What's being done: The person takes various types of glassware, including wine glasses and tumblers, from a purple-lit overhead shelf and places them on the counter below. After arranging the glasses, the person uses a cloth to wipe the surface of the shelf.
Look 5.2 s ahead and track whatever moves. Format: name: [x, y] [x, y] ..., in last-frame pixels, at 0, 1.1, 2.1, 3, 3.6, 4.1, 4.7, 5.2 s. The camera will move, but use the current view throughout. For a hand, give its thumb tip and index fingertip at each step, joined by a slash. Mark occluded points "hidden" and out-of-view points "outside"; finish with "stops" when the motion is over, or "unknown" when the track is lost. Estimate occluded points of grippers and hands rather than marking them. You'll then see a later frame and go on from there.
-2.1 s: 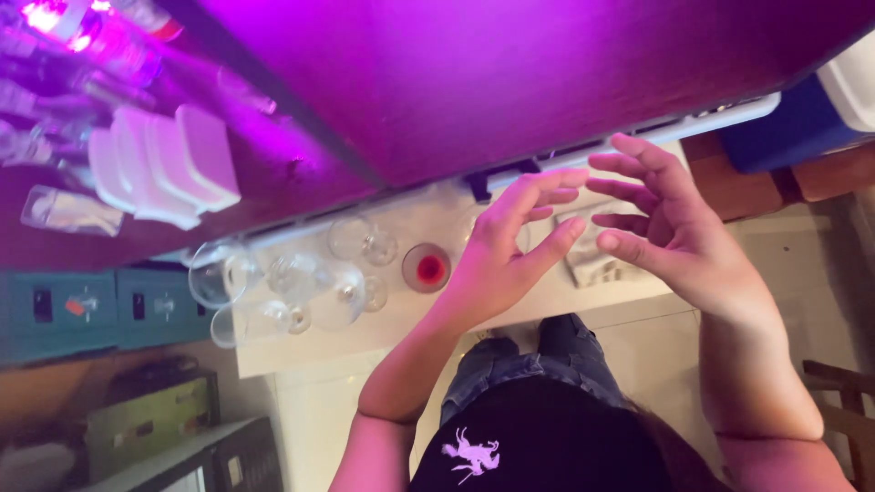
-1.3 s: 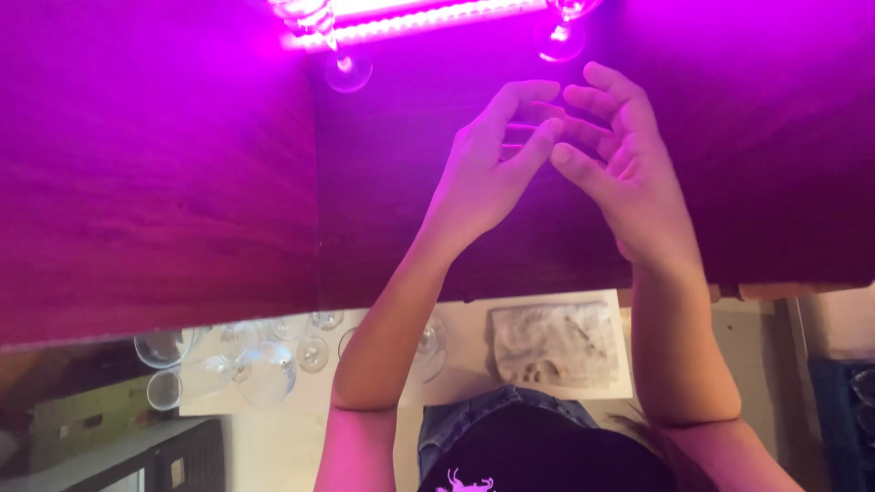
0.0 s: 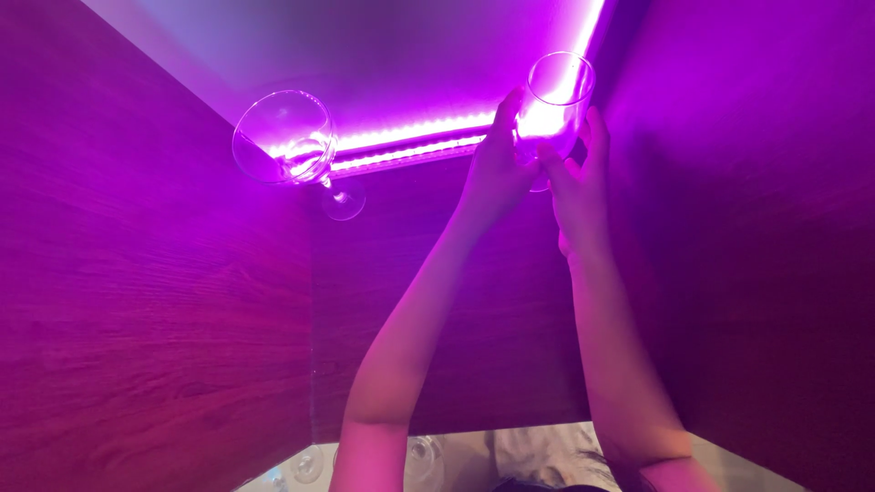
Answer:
tall stemmed clear glass: [551, 116] [503, 343] outside [459, 462] [448, 451] [465, 470] stops
left hand: [561, 146]/[519, 85] [522, 386]/[460, 306] outside [477, 472]/[433, 441] [477, 460]/[425, 434] outside [399, 402]/[366, 350] [397, 303]/[361, 249]
right hand: [538, 146]/[588, 106] [511, 379]/[542, 296] outside/[502, 472] [469, 479]/[465, 418] [466, 468]/[460, 407] outside [412, 418]/[402, 367] [393, 309]/[403, 230]

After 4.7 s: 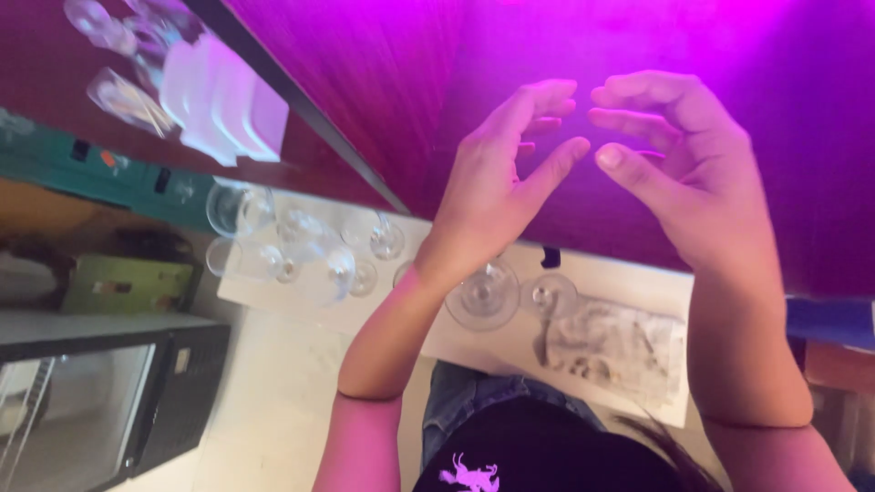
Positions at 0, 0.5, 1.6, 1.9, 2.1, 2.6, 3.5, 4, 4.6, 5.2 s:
wide margarita glass: hidden outside outside outside outside outside [664, 173] [604, 450] [479, 476] [446, 423]
left hand: [585, 146]/[571, 80] [611, 49]/outside outside outside outside outside [653, 258]/[552, 147] [593, 466]/[517, 337] [489, 485]/[445, 407] [465, 446]/[429, 371]
right hand: [603, 156]/[617, 98] [615, 45]/outside outside outside outside outside [606, 264]/[719, 150] [563, 479]/[689, 378] outside/[543, 405] [454, 457]/[499, 376]

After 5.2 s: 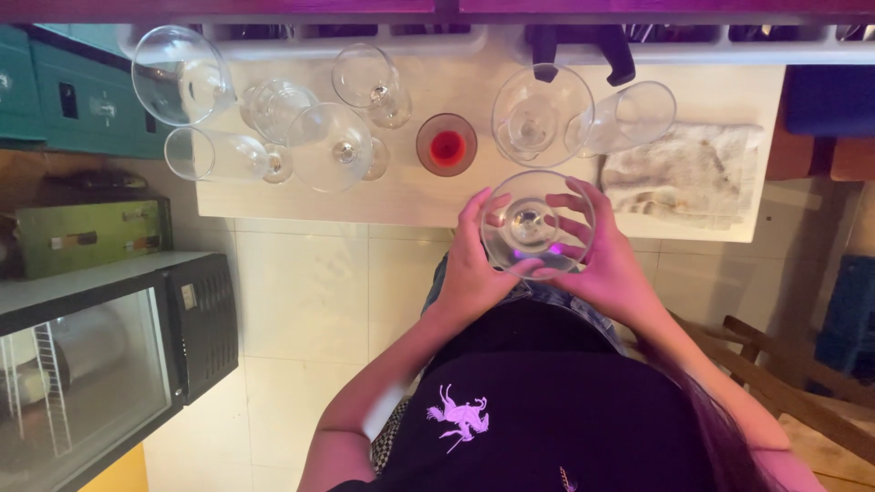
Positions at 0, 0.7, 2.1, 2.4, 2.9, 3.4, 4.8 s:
wide margarita glass: [535, 224] [457, 212] [463, 208] [464, 197] [467, 181] [464, 176] [456, 140]
red-bottomed tumbler: [446, 145] [446, 145] [460, 148] [458, 135] [457, 120] [454, 100] [454, 100]
left hand: [542, 264]/[488, 191] [478, 246]/[420, 183] [468, 172]/[446, 127] [466, 165]/[442, 122] [451, 160]/[434, 115] [440, 216]/[426, 181] [653, 225]/[642, 198]
right hand: [533, 276]/[571, 179] [469, 256]/[490, 167] [453, 236]/[464, 186] [454, 224]/[466, 178] [456, 208]/[471, 164] [454, 209]/[473, 155] [718, 241]/[713, 212]

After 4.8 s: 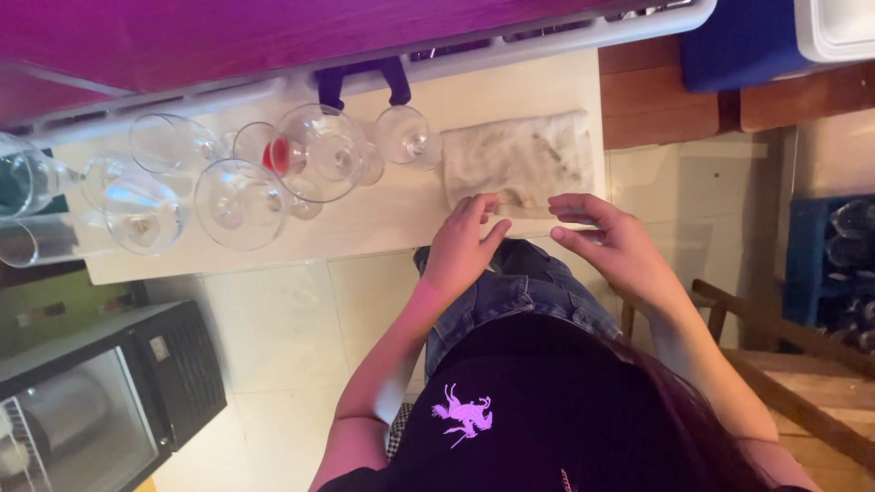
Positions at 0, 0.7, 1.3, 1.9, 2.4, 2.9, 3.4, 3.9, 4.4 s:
folded white cloth: [517, 164] [525, 171] [532, 181] outside outside outside outside outside outside
left hand: [510, 225]/[496, 201] [487, 204]/[470, 194] [540, 202]/[507, 147] outside [412, 1]/outside outside outside outside outside
right hand: [554, 233]/[552, 205] [538, 245]/[533, 180] [574, 223]/[555, 172] [597, 30]/outside [617, 10]/outside outside outside outside outside

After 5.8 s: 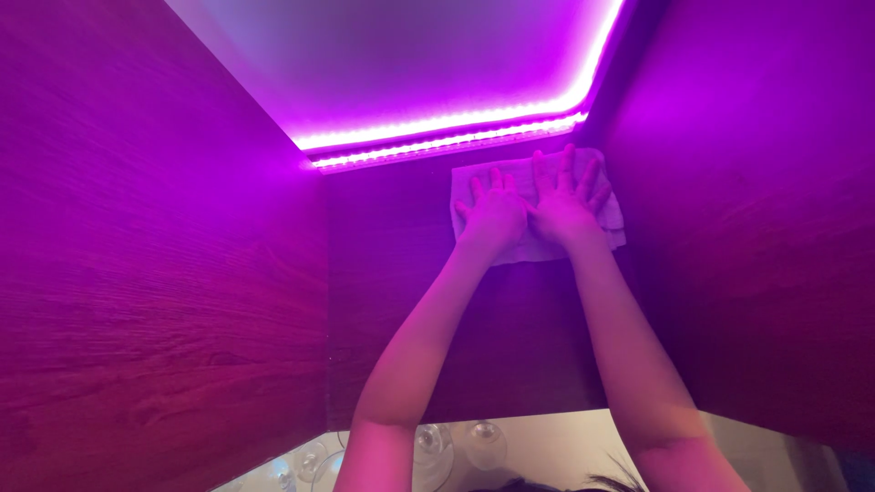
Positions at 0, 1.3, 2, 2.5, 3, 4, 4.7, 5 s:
folded white cloth: [535, 206] [531, 339] [499, 371] [489, 375] [478, 385] [466, 343] [451, 289] [447, 260]
left hand: [517, 218]/[501, 177] [500, 357]/[490, 313] [464, 393]/[452, 351] [456, 403]/[439, 360] [446, 422]/[425, 378] [440, 344]/[406, 311] [425, 279]/[387, 246] [423, 253]/[384, 220]

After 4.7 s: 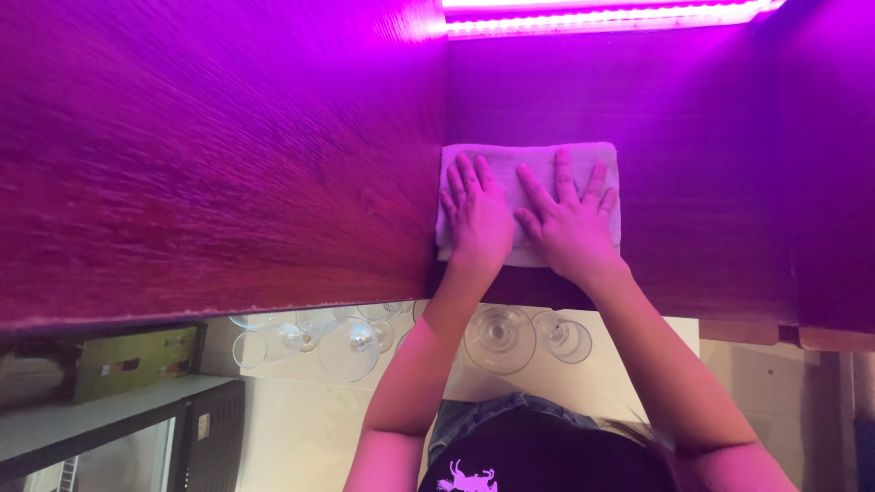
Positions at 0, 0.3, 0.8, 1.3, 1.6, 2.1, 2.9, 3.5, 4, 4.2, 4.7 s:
folded white cloth: [529, 205] [529, 179] [529, 137] [528, 123] [530, 108] [530, 142] [540, 256] [532, 289] [535, 297] [535, 293] [547, 295]
left hand: [503, 193]/[474, 155] [504, 169]/[473, 130] [512, 134]/[473, 86] [506, 108]/[473, 70] [500, 92]/[474, 59] [510, 151]/[476, 108] [500, 266]/[482, 229] [493, 296]/[474, 261] [494, 302]/[477, 265] [497, 298]/[477, 264] [507, 303]/[491, 266]
right hand: [515, 214]/[521, 169] [514, 185]/[520, 139] [516, 141]/[522, 99] [513, 122]/[522, 82] [514, 111]/[525, 70] [513, 156]/[522, 114] [526, 280]/[531, 237] [521, 320]/[524, 277] [527, 325]/[531, 283] [529, 326]/[537, 281] [552, 330]/[581, 278]

